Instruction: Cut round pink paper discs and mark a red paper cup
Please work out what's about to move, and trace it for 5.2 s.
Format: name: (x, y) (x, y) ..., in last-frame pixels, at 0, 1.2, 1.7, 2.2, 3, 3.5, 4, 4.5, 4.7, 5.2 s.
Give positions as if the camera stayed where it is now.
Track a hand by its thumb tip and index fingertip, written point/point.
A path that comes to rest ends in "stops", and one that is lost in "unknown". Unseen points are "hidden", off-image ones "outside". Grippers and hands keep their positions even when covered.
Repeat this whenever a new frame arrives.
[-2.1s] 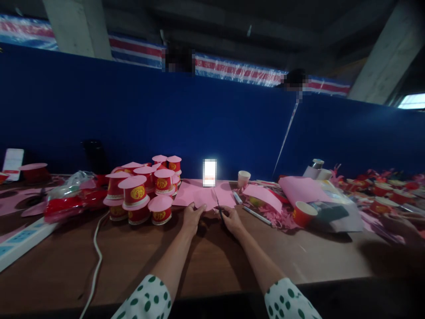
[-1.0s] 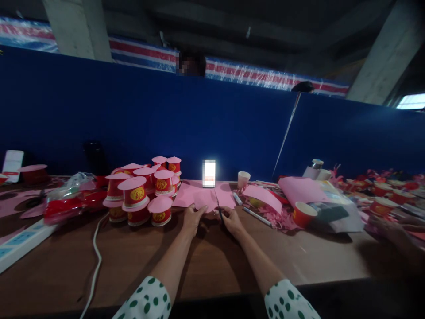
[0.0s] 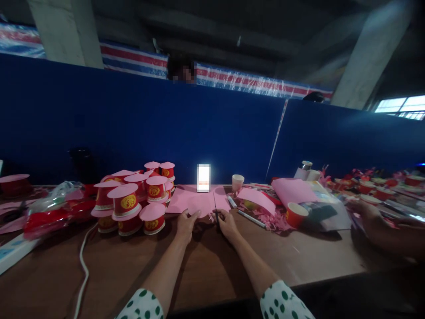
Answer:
black-handled scissors: (216, 212) (223, 202) (219, 208) (220, 207) stops
left hand: (200, 211)/(198, 209) (201, 210)/(198, 207) (201, 210)/(198, 208) (195, 207)/(191, 209) stops
right hand: (213, 214)/(212, 212) (221, 210)/(224, 206) (220, 214)/(222, 208) unknown

